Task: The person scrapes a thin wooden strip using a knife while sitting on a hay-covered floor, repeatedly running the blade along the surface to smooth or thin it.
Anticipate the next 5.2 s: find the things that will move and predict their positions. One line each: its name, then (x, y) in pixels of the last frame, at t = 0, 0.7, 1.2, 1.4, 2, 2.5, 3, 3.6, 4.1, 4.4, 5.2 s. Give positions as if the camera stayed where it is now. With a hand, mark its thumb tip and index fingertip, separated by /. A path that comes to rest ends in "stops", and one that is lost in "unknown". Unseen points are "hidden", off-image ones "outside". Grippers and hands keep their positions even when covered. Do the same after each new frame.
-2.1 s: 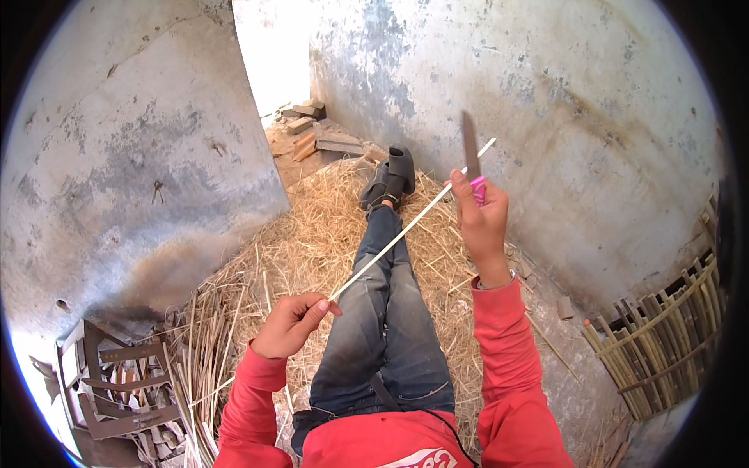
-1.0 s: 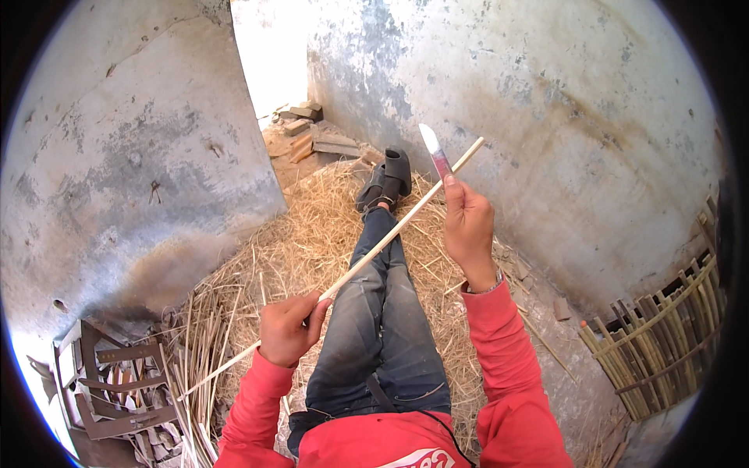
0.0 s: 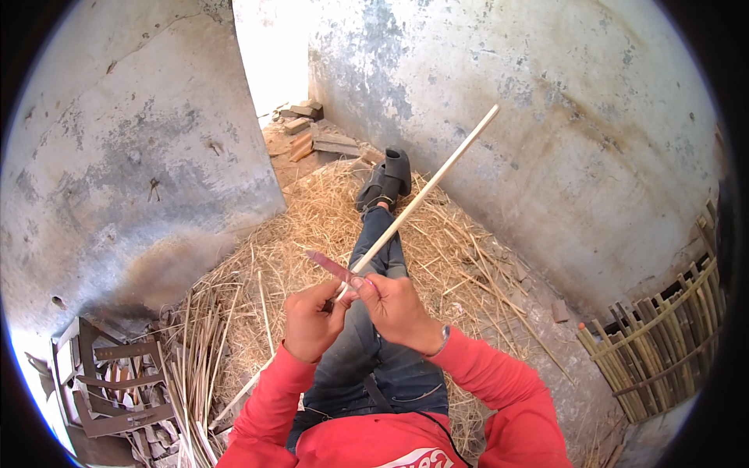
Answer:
thin pale wooden strip: (360, 264) (355, 256) (359, 267) (364, 266) (364, 268) (359, 267) (354, 257) (345, 282) (327, 268) (339, 271) (340, 264)
knife with pink handle: (348, 276) (448, 174) (414, 209) (404, 218) (380, 241) (376, 246) (389, 227) (350, 276) (441, 195) (435, 183) (363, 237)
left hand: (348, 293)/(344, 282) (317, 298)/(321, 287) (328, 298)/(328, 297) (334, 297)/(332, 299) (339, 298)/(340, 299) (337, 296)/(338, 297) (330, 290)/(326, 281) (333, 294)/(329, 294) (311, 290)/(310, 287) (318, 294)/(316, 288) (320, 287)/(318, 280)
right hand: (363, 275)/(373, 293) (434, 185)/(436, 198) (421, 219)/(422, 245) (414, 228)/(416, 253) (389, 251)/(391, 277) (384, 248)/(401, 282) (374, 247)/(376, 259) (367, 279)/(370, 276) (444, 201)/(445, 211) (440, 189)/(435, 208) (372, 244)/(372, 267)

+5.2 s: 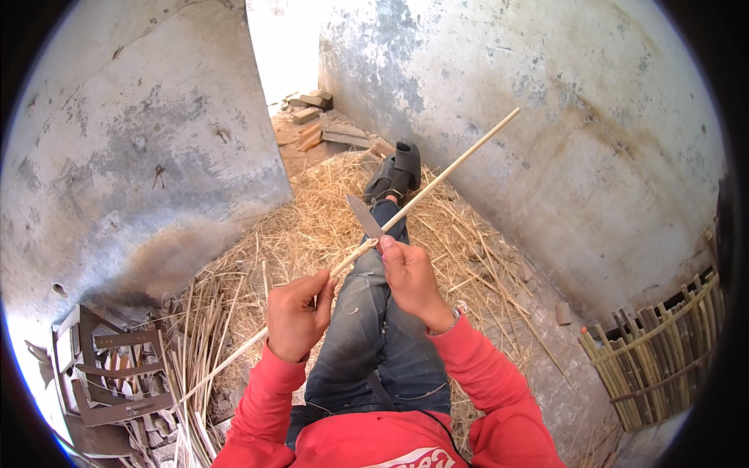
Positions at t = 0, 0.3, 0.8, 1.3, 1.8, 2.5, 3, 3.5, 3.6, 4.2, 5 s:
thin pale wooden strip: (351, 259) (350, 261) (352, 257) (350, 280) (320, 248) (348, 267) (356, 275) (359, 262) stops
knife with pink handle: (376, 232) (361, 252) (372, 230) (358, 267) (366, 263) (401, 211) (358, 261) (399, 211) (377, 238) (369, 251) (432, 170)
left hand: (330, 282)/(328, 274) (331, 280)/(329, 272) (329, 282)/(329, 273) (339, 293)/(339, 288) (305, 264)/(305, 271) (331, 286)/(333, 287) (343, 288)/(350, 293) (340, 286)/(347, 288) (345, 284)/(352, 291) (335, 289)/(348, 299) (328, 301)/(343, 308)
right hand: (385, 239)/(383, 262) (380, 244)/(388, 281) (371, 242)/(382, 253) (378, 269)/(385, 266) (368, 290)/(378, 284) (412, 216)/(407, 230) (372, 259)/(372, 288) (413, 214)/(409, 228) (389, 240)/(388, 257) (395, 243)/(397, 257) (440, 185)/(435, 204)

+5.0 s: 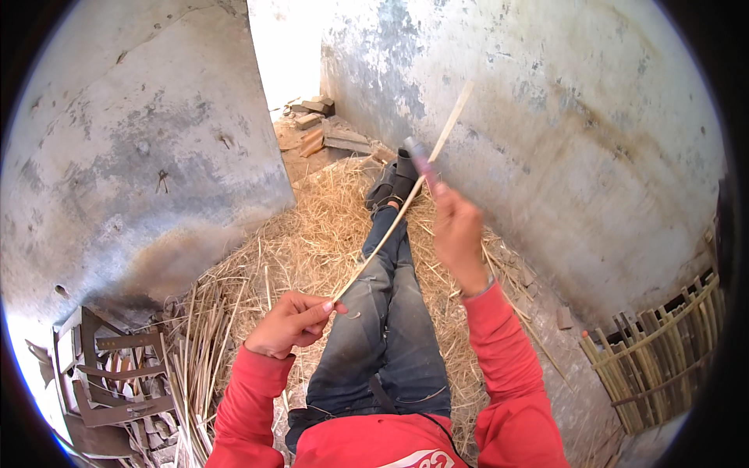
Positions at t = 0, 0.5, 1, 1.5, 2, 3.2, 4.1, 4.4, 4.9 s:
thin pale wooden strip: (362, 267) (364, 267) (365, 260) (367, 260) (373, 259) (338, 252) (415, 308) (395, 301) (388, 253)
knife with pink handle: (429, 177) (406, 212) (399, 215) (455, 169) (384, 239) (437, 211) (459, 279) (431, 266) (451, 203)
left hand: (328, 306)/(342, 313) (333, 303)/(345, 309) (333, 296)/(344, 300) (337, 296)/(345, 295) (348, 293)/(358, 293) (319, 284)/(322, 281) (378, 341)/(379, 318) (380, 333)/(385, 303) (369, 271)/(385, 263)
right hand: (437, 192)/(433, 210) (427, 206)/(427, 229) (417, 214)/(415, 229) (444, 192)/(435, 211) (413, 231)/(402, 253) (411, 240)/(417, 228) (429, 295)/(423, 294) (403, 285)/(403, 292) (464, 205)/(454, 238)

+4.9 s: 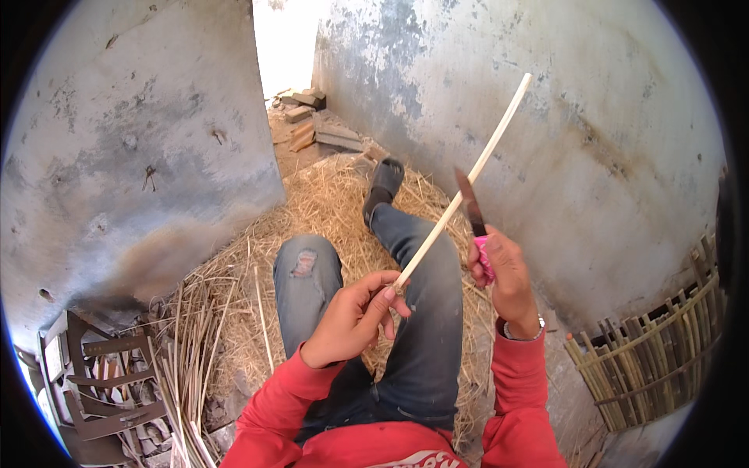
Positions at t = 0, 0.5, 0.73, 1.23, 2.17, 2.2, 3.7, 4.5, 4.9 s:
thin pale wooden strip: (408, 271) (404, 180) (408, 172) (369, 164) (393, 174) (392, 175) (407, 182) (400, 173) (394, 187)
knife with pink handle: (477, 227) (416, 166) (404, 174) (537, 120) (449, 120) (448, 120) (477, 119) (429, 154) (404, 157)
left hand: (391, 291)/(404, 280) (398, 193)/(407, 193) (394, 184)/(410, 191) (346, 192)/(366, 196) (385, 184)/(381, 184) (383, 183)/(379, 185) (386, 210)/(393, 208) (384, 205)/(393, 203) (377, 210)/(384, 208)
right hand: (492, 231)/(476, 261) (423, 184)/(444, 190) (409, 187)/(430, 190) (529, 122)/(525, 143) (420, 136)/(431, 144) (420, 136)/(430, 143) (448, 129)/(461, 141) (417, 161)/(424, 164) (407, 177)/(413, 174)

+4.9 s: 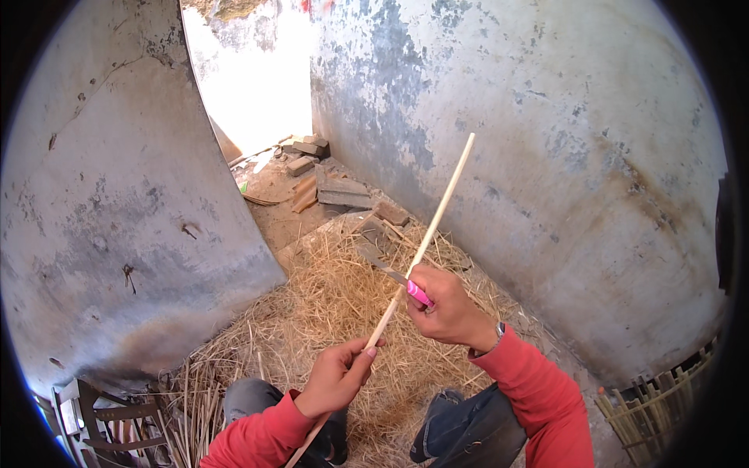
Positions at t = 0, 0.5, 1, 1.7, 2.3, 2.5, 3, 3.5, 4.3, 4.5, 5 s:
thin pale wooden strip: (391, 309) (356, 297) (379, 309) (389, 315) (360, 302) (363, 302) (369, 303) (367, 303) (378, 301) (392, 305) (399, 317)
knife with pink handle: (400, 278) (434, 262) (435, 269) (417, 260) (389, 290) (388, 300) (387, 296) (394, 288) (475, 226) (479, 222) (443, 267)
left hand: (369, 346)/(379, 336) (352, 331)/(355, 312) (371, 349)/(368, 326) (374, 352)/(375, 332) (352, 334)/(359, 316) (353, 333)/(364, 318) (351, 336)/(363, 324) (354, 338)/(362, 318) (355, 349)/(363, 327) (369, 358)/(373, 334) (383, 362)/(387, 334)
right hand: (406, 307)/(414, 305) (406, 286)/(422, 288) (406, 290)/(410, 278) (412, 290)/(425, 290) (390, 310)/(409, 314) (393, 313)/(406, 319) (391, 312)/(403, 315) (395, 299)/(418, 306) (469, 230)/(485, 255) (453, 239)/(469, 262) (411, 291)/(431, 296)

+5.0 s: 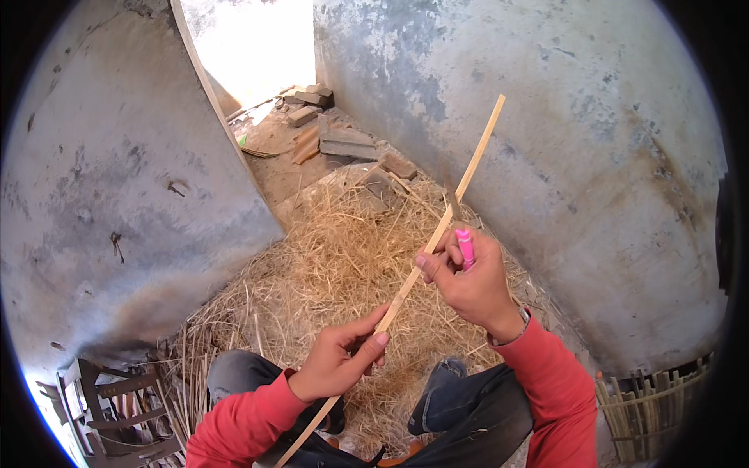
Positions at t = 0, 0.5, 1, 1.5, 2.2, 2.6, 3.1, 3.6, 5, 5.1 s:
thin pale wooden strip: (406, 287) (385, 297) (403, 313) (389, 315) (383, 319) (371, 318) (365, 308) (369, 307) (376, 301) (372, 296)
knife with pink handle: (461, 229) (419, 262) (526, 182) (495, 190) (494, 181) (449, 208) (385, 269) (436, 213) (368, 302) (388, 265)
left hand: (385, 339)/(391, 305) (378, 334)/(388, 320) (376, 371)/(393, 344) (377, 341)/(396, 319) (366, 347)/(386, 329) (362, 339)/(382, 321) (352, 324)/(378, 315) (351, 328)/(378, 314) (356, 328)/(380, 310) (353, 324)/(378, 307)
right hand: (421, 256)/(445, 264) (388, 287)/(411, 283) (478, 196)/(501, 210) (463, 213)/(480, 231) (497, 187)/(490, 210) (455, 214)/(457, 238) (395, 272)/(401, 286) (442, 225)/(450, 248) (382, 301)/(389, 307) (399, 271)/(405, 282)

